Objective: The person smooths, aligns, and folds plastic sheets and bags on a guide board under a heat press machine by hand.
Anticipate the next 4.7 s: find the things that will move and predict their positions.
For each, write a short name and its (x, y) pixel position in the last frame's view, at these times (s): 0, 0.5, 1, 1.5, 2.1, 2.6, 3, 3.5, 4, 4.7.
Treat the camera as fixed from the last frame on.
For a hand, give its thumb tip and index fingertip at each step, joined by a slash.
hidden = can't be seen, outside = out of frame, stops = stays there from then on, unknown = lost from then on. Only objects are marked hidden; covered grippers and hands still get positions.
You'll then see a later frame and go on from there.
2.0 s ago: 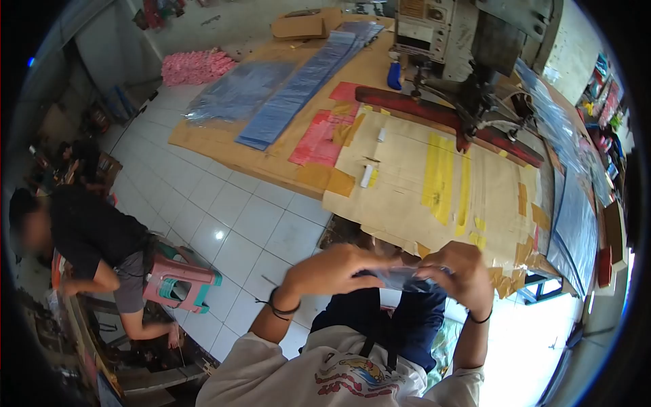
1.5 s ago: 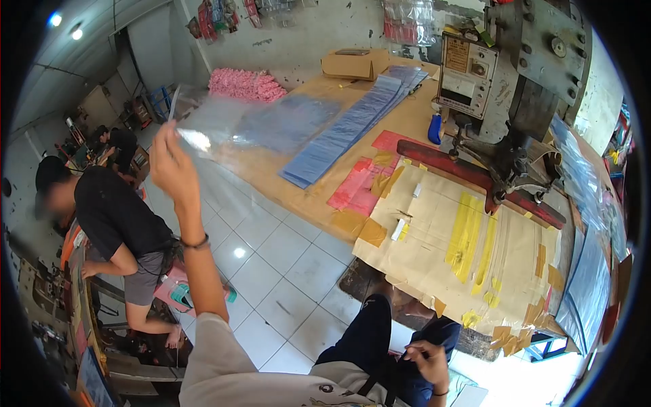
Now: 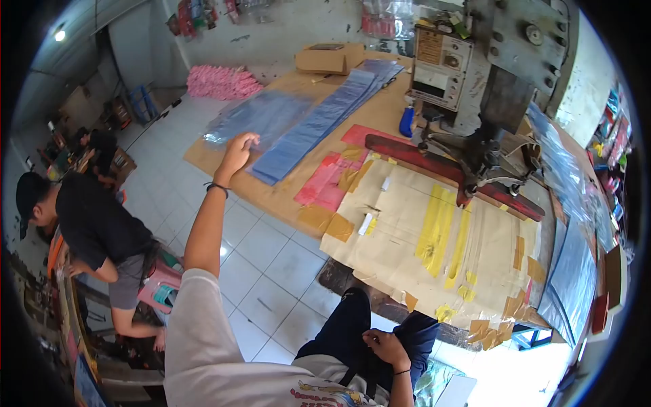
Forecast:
clear plastic sheet: (572, 280) (572, 280) (572, 280) (572, 280) (572, 280) (572, 280) (572, 280) (572, 280) (573, 289) (574, 297)
left hand: (247, 143)/(255, 141) (409, 382)/(416, 378) outside outside (411, 401)/outside (426, 398)/outside (413, 396)/outside (363, 325)/(366, 304) (369, 308)/(370, 290) (366, 305)/(368, 291)
right hand: (364, 338)/(364, 336) (368, 329)/(366, 326) (366, 325)/(367, 324) (364, 300)/(367, 295) (389, 299)/(395, 294) (398, 289)/(409, 289) (373, 345)/(370, 342) (573, 237)/(573, 232) (567, 225)/(574, 225) (567, 219)/(577, 216)

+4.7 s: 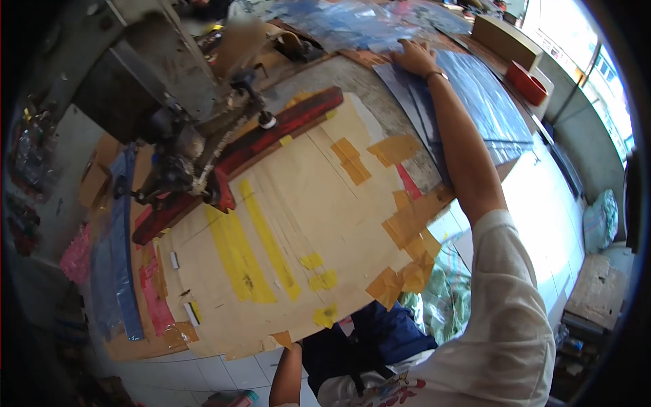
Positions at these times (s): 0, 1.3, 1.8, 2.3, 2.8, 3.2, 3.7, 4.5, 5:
clear plastic sheet: (478, 102) (475, 95) (475, 94) (483, 85) (481, 79) (478, 75) (473, 82) (473, 86) (467, 90)
left hand: (310, 309)/(298, 298) (308, 306)/(302, 298) (308, 303)/(302, 294) (311, 300)/(305, 294) (328, 301)/(320, 299) (348, 397)/(366, 378) (445, 87)/(435, 78) (445, 102)/(444, 85) (437, 90)/(431, 79)
right hand: (388, 53)/(398, 40) (418, 24)/(408, 18) (442, 7)/(432, 3) (468, 6)/(461, 2) (433, 8)/(427, 8) (409, 14)/(405, 14) (373, 45)/(374, 42) (392, 39)/(383, 40) (383, 44)/(373, 47)

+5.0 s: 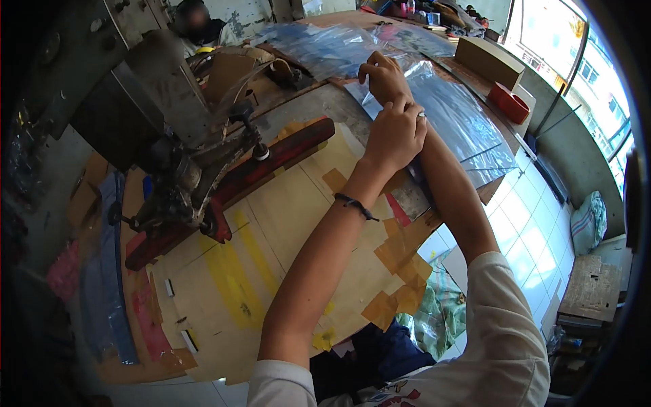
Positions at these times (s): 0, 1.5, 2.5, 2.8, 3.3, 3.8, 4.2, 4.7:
left hand: (424, 120)/(418, 109) (401, 118)/(408, 112) (406, 114)/(402, 111) (401, 109)/(396, 108) (394, 119)/(383, 101) (430, 146)/(377, 97) (420, 182)/(389, 100) (420, 176)/(383, 94)
right hand: (373, 74)/(362, 77) (357, 89)/(354, 86) (357, 89)/(354, 88) (360, 84)/(355, 86) (382, 68)/(368, 67) (408, 40)/(408, 42) (402, 44)/(405, 50) (413, 182)/(417, 143)

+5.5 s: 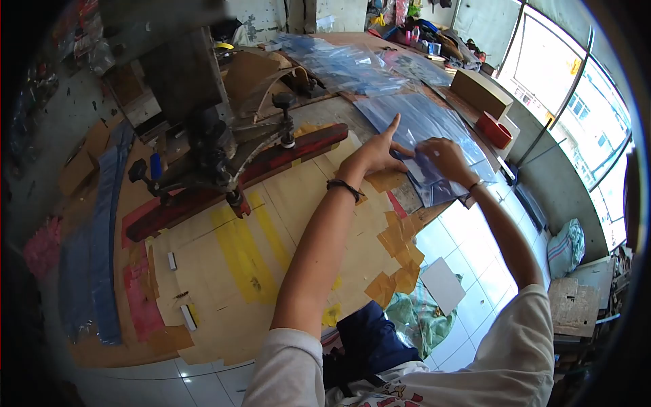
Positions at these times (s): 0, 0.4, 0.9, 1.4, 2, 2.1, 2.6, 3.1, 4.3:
clear plastic sheet: (432, 144) (573, 146) (555, 142) (299, 328) (333, 359) (339, 353) (302, 327) (269, 302) (262, 292)
left hand: (404, 171)/(393, 112) (407, 172)/(410, 137) (504, 66)/(481, 102) (300, 360)/(295, 334) (283, 376)/(265, 352) (308, 389)/(288, 361) (253, 372)/(229, 359) (235, 357)/(222, 344) (218, 356)/(205, 346)
right hand: (430, 148)/(422, 144) (582, 85)/(576, 75) (556, 87)/(547, 56) (361, 400)/(332, 375) (401, 311)/(394, 306) (407, 305)/(399, 303) (385, 302)/(388, 270) (363, 278)/(360, 250) (350, 263)/(348, 238)

